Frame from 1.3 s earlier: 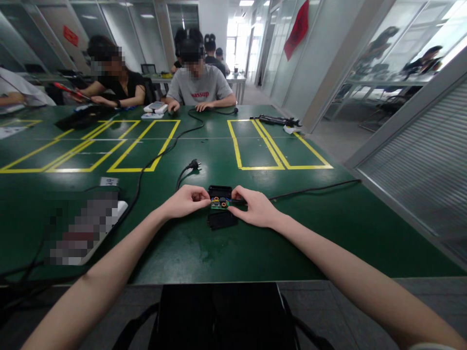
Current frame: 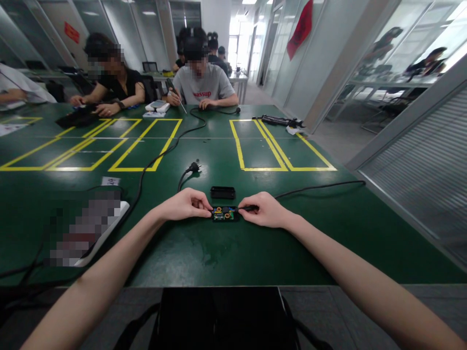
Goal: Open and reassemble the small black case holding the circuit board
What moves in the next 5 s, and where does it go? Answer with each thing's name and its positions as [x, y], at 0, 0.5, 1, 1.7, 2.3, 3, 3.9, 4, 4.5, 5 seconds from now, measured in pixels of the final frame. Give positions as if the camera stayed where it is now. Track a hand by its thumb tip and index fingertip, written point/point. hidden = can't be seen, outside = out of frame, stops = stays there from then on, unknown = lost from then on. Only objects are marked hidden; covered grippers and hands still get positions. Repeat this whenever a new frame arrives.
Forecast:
black case lid: [223, 193] [223, 193] [223, 193] [223, 193] [225, 190] [226, 192] [225, 200] stops
left hand: [214, 218]/[210, 215] [214, 214]/[209, 215] [211, 214]/[207, 217] [210, 215]/[206, 216] [212, 196]/[212, 192] [213, 197]/[215, 192] [213, 202]/[211, 192] [214, 201]/[211, 193] [216, 195]/[212, 194] [217, 197]/[212, 197]
right hand: [239, 213]/[239, 216] [240, 213]/[239, 215] [236, 208]/[243, 217] [233, 206]/[242, 213] [236, 197]/[232, 190] [238, 195]/[238, 196] [237, 200]/[240, 199] [236, 201]/[240, 197] [237, 206]/[237, 201] [236, 206]/[233, 200]

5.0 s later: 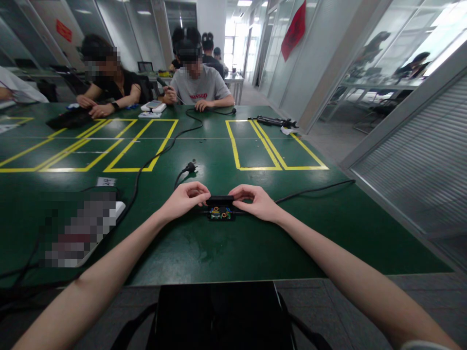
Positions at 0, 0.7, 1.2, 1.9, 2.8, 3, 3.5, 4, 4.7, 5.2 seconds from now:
black case base: [222, 216] [222, 216] [222, 216] [222, 217] [224, 216] [223, 217] [221, 217] [223, 216] [224, 208] [232, 215]
black case lid: [220, 201] [220, 206] [222, 211] [222, 211] [224, 211] [223, 211] [221, 211] [224, 210] [224, 203] [232, 210]
left hand: [213, 197]/[208, 196] [213, 197]/[209, 199] [215, 205]/[212, 203] [217, 204]/[210, 210] [221, 205]/[217, 210] [225, 214]/[214, 210] [223, 227]/[212, 213] [227, 225]/[215, 212] [225, 215]/[221, 203] [227, 217]/[230, 204]
right hand: [232, 205]/[229, 199] [231, 210]/[228, 204] [230, 208]/[227, 206] [227, 206]/[226, 210] [226, 220]/[228, 213] [226, 223]/[229, 214] [228, 224]/[225, 210] [226, 222]/[230, 215] [226, 211]/[227, 207] [229, 198]/[241, 214]

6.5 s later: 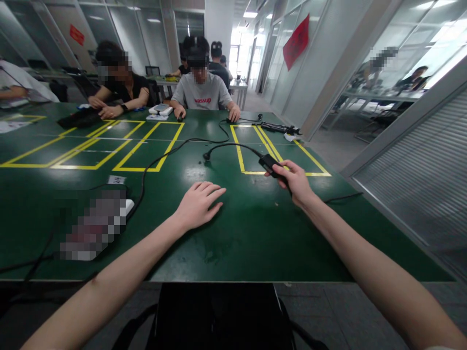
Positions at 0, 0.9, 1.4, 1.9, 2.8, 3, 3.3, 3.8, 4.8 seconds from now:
green circuit board with attached power cord: hidden hidden [309, 175] [309, 175] [314, 175] [315, 175] [282, 182] [224, 217] [229, 214]
black case base: [271, 168] [311, 174] [310, 178] [310, 178] [309, 178] [309, 178] [277, 185] [223, 224] [232, 220]
black case lid: [272, 163] [312, 171] [317, 173] [321, 176] [311, 174] [309, 173] [277, 179] [218, 210] [228, 197]
left hand: [221, 203]/[226, 191] [219, 205]/[217, 203] [220, 208]/[219, 203] [220, 208]/[220, 203] [220, 208]/[220, 203] [219, 209]/[220, 203] [222, 207]/[224, 200] [229, 231]/[223, 212] [224, 221]/[218, 212]
right hand: [271, 166]/[277, 169] [307, 177]/[315, 174] unknown

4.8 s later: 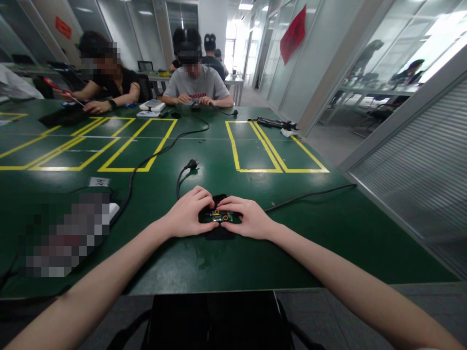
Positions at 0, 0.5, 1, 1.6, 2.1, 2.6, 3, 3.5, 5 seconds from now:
black case base: [220, 232] [220, 232] [220, 232] [220, 232] [220, 232] [220, 232] [220, 232] [220, 232] [221, 217]
left hand: [218, 223]/[211, 214] [209, 206]/[209, 208] [209, 209]/[207, 212] [204, 218]/[204, 220] [206, 221]/[200, 220] [207, 217]/[204, 216] [203, 216]/[202, 214] [204, 219]/[202, 217] [206, 217]/[198, 219]
right hand: [221, 224]/[214, 215] [223, 215]/[217, 203] [227, 209]/[221, 199] [234, 211]/[237, 217] [233, 214]/[234, 217] [232, 209]/[232, 213] [231, 210]/[232, 213] [232, 211]/[234, 214] [233, 208]/[242, 215]

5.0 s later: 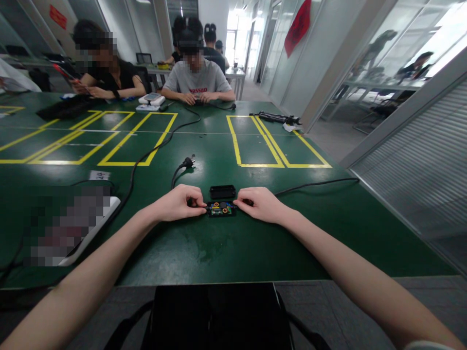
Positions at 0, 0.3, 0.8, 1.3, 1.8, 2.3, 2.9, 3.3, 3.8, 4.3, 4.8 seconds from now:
left hand: [207, 211]/[199, 213] [206, 211]/[197, 214] [204, 197]/[204, 200] [209, 196]/[209, 193] [209, 196]/[209, 190] [209, 196]/[210, 190] [210, 197]/[209, 192] [209, 197]/[209, 192] [209, 197]/[209, 192] [209, 199]/[209, 196] [210, 201]/[209, 197]
right hand: [234, 202]/[243, 209] [234, 203]/[241, 209] [237, 191]/[233, 185] [232, 197]/[230, 188] [232, 197]/[230, 188] [232, 191]/[230, 188] [232, 192]/[231, 188] [232, 192]/[231, 188] [232, 192]/[231, 188] [231, 193]/[233, 193] [232, 197]/[235, 198]

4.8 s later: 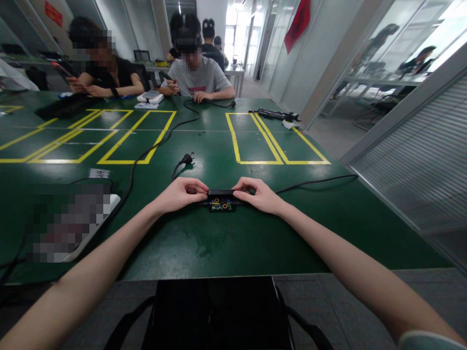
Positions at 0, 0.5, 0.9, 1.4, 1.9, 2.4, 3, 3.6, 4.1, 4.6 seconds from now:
left hand: [209, 198]/[209, 194] [208, 196]/[209, 198] [209, 198]/[210, 199] [210, 199]/[209, 201] [212, 199]/[210, 200] [219, 200]/[212, 200] [225, 211]/[207, 206] [226, 211]/[210, 206] [220, 206]/[226, 193] [216, 207]/[219, 202]
right hand: [232, 194]/[234, 195] [232, 202]/[234, 199] [234, 207]/[238, 201] [232, 203]/[239, 204] [229, 202]/[236, 204] [224, 205]/[224, 201] [224, 212]/[231, 206] [225, 209]/[231, 207] [225, 194]/[235, 207] [226, 196]/[227, 198]

